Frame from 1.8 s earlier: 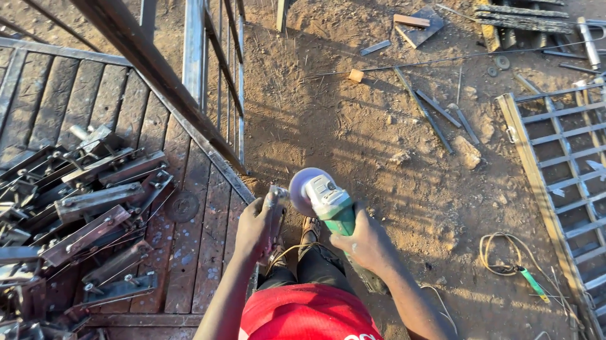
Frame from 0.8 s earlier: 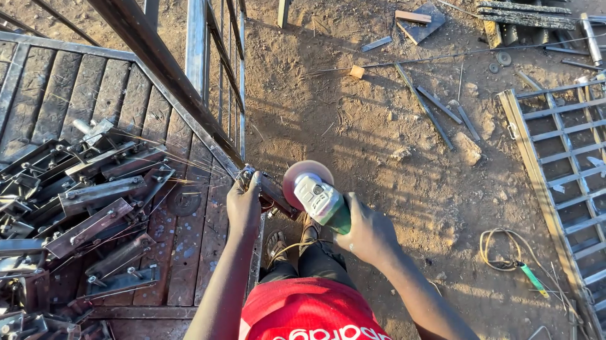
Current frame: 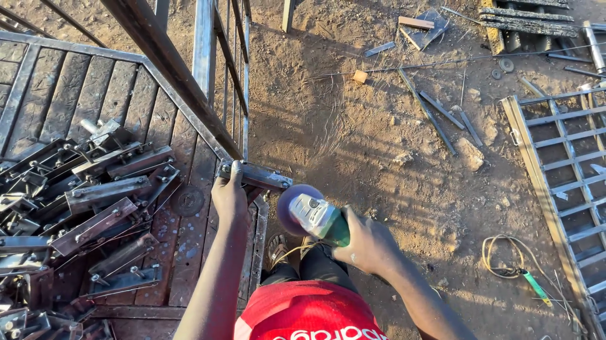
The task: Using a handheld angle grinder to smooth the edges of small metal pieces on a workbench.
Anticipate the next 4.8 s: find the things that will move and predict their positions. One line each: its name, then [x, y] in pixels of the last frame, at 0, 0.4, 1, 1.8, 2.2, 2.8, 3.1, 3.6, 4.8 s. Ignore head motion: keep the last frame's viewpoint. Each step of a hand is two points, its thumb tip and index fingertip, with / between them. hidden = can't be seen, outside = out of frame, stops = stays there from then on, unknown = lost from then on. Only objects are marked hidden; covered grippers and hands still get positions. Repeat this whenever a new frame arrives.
green and silver angle grinder: [327, 223] [327, 223] [339, 213] [334, 217] [329, 220] [332, 219] [327, 219] [340, 210] [339, 209]
metal bracket with bolts: [257, 176] [257, 177] [255, 191] [255, 191] [251, 192] [245, 194] [249, 193] [259, 221] [276, 227]
left hand: [234, 162]/[242, 168] [235, 164]/[241, 170] [234, 181]/[241, 185] [238, 178]/[244, 183] [232, 181]/[238, 186] [220, 186]/[227, 187] [230, 181]/[237, 186] [265, 221]/[265, 215] [285, 227]/[284, 217]
right hand: [333, 247]/[343, 217] [335, 251]/[343, 218] [331, 236]/[352, 217] [327, 244]/[348, 220] [322, 246]/[343, 225] [324, 245]/[347, 224] [318, 246]/[342, 226] [330, 234]/[353, 217] [326, 233]/[353, 211]

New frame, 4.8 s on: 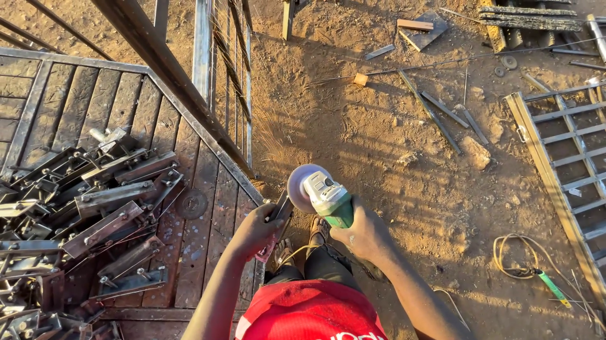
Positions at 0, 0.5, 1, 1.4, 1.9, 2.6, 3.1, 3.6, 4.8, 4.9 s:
green and silver angle grinder: [334, 204] [336, 199] [331, 199] [334, 198] [332, 201] [332, 205] [338, 201] [330, 203] [300, 208] [308, 209]
metal bracket with bolts: [275, 225] [273, 223] [278, 225] [277, 225] [280, 229] [283, 233] [279, 230] [244, 239] hidden hidden
metal bracket with bolts: [132, 282] [132, 282] [132, 282] [132, 282] [132, 282] [132, 282] [132, 282] [132, 282] [144, 275] [145, 276]
left hand: [283, 224]/[282, 215] [282, 224]/[281, 216] [288, 226]/[286, 218] [288, 221]/[287, 217] [293, 224]/[290, 222] [294, 227]/[293, 220] [289, 229]/[287, 220] [249, 239]/[247, 236] [132, 283]/[142, 293] [142, 269]/[145, 277]
right hand: [322, 228]/[349, 207] [325, 225]/[350, 207] [329, 223]/[348, 205] [334, 223]/[351, 204] [331, 225]/[349, 205] [333, 228]/[348, 207] [331, 226]/[351, 211] [323, 231]/[339, 210] [297, 231]/[306, 213] [302, 231]/[313, 212]

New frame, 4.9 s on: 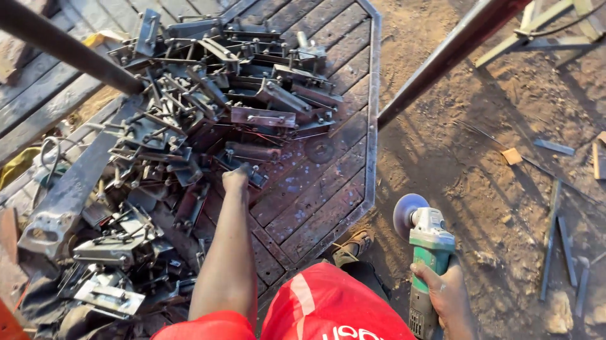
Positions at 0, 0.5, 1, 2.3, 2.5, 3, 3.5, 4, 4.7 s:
green and silver angle grinder: [431, 248] [442, 256] [442, 251] [470, 246] [475, 241] [483, 255] [499, 259] [483, 275] [474, 268]
metal bracket with bolts: [243, 170] [249, 183] [334, 197] [424, 193] [426, 207] [431, 208] [423, 218] [425, 214] [415, 210]
left hand: [249, 165]/[243, 171] [260, 179]/[249, 183] [326, 169]/[336, 190] [422, 167]/[419, 190] [430, 180]/[424, 199] [433, 182]/[430, 202] [435, 190]/[431, 208] [440, 191]/[439, 207] [426, 191]/[426, 203]
right hand: [414, 262]/[428, 253] [423, 272]/[437, 262] [423, 270]/[434, 268] [454, 260]/[457, 237] [460, 254]/[462, 235] [471, 268]/[469, 247] [481, 272]/[488, 254] [466, 289]/[474, 265] [457, 285]/[469, 258]

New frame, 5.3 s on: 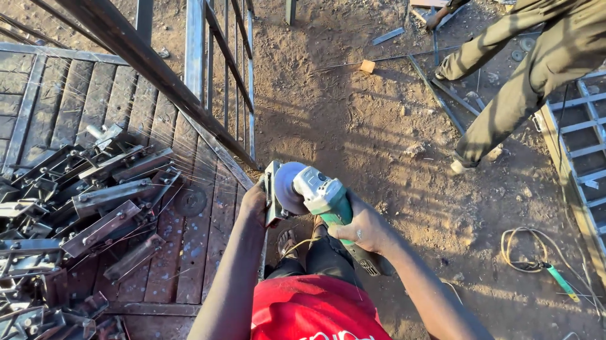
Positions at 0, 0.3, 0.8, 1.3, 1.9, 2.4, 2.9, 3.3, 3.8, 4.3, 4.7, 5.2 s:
green and silver angle grinder: [330, 203] [333, 199] [332, 204] [346, 202] [349, 196] [348, 196] [348, 197] [352, 192] [341, 211] [338, 221] [349, 224] [346, 214]
metal bracket with bolts: [274, 194] [269, 191] [268, 191] [268, 189] [293, 220] [295, 223] [289, 218] [290, 208] [287, 197] [278, 175] [259, 175] [276, 216]
left hand: [266, 178]/[275, 180] [261, 179]/[270, 179] [265, 190]/[265, 175] [249, 172]/[266, 189] [287, 185]/[302, 208] [290, 185]/[301, 206] [284, 189]/[293, 206] [268, 182]/[295, 199] [252, 176]/[286, 174] [241, 168]/[273, 156] [262, 180]/[258, 163] [246, 191]/[275, 216]
right hand: [326, 230]/[330, 196] [330, 227]/[337, 194] [326, 234]/[338, 205] [335, 225]/[354, 198] [346, 226]/[364, 199] [347, 224]/[361, 202] [351, 226]/[363, 198] [345, 218]/[362, 196] [335, 237]/[353, 214] [331, 250]/[353, 221] [346, 255]/[359, 227] [337, 240]/[352, 218]

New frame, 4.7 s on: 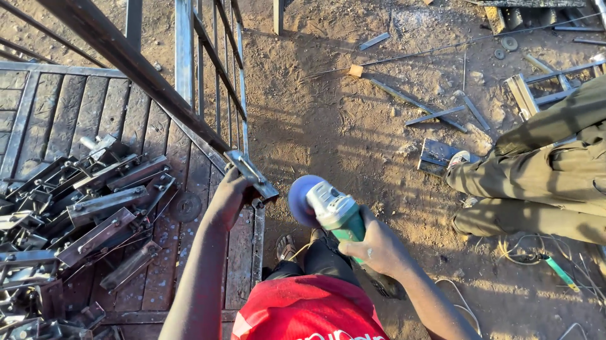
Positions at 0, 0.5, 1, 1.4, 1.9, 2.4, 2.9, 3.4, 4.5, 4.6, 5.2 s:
green and silver angle grinder: [341, 216] [338, 207] [326, 204] [327, 207] [329, 206] [345, 195] [340, 197] [334, 198] [333, 193] [337, 192] [333, 215]
metal bracket with bolts: [252, 176] [270, 215] [275, 214] [280, 215] [281, 215] [282, 206] [284, 212] [278, 213] [261, 211] [259, 209] [214, 228]
left hand: [255, 180]/[250, 165] [239, 191]/[270, 216] [246, 178]/[290, 203] [245, 179]/[281, 202] [250, 178]/[284, 205] [242, 191]/[281, 209] [255, 193]/[285, 204] [249, 193]/[277, 201] [224, 205]/[256, 212] [241, 208]/[256, 212] [208, 255]/[190, 256]
right hand: [339, 246]/[351, 220] [330, 232]/[345, 212] [323, 234]/[336, 204] [322, 236]/[333, 210] [329, 235]/[336, 208] [341, 216]/[352, 201] [336, 222]/[353, 202] [330, 222]/[347, 203] [324, 220]/[338, 202] [328, 219]/[341, 199] [330, 238]/[333, 226]

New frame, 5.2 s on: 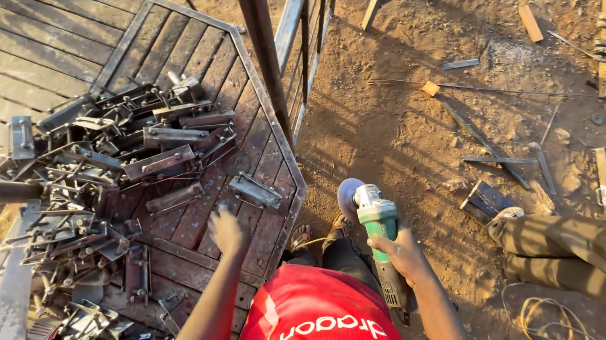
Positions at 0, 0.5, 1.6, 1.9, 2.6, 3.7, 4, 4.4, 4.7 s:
green and silver angle grinder: [379, 219] [378, 230] [365, 202] [369, 203] [355, 215] [372, 210] [362, 211] [350, 216] [340, 213]
metal bracket with bolts: [255, 192] [253, 196] [302, 218] [308, 218] [304, 189] [275, 170] [270, 184] [268, 197] [269, 193]
left hand: [242, 214]/[226, 209] [269, 212]/[270, 192] [304, 191]/[307, 214] [312, 192]/[316, 214] [300, 174]/[307, 182] [268, 150]/[277, 167] [270, 191]/[270, 185] [269, 203]/[267, 195] [256, 200]/[266, 190]
right hand: [370, 240]/[374, 230] [368, 253]/[382, 243] [348, 218]/[375, 209] [355, 225]/[382, 211] [345, 239]/[365, 221] [355, 231]/[370, 211] [351, 230]/[363, 214] [341, 235]/[349, 221] [340, 228]/[337, 234]

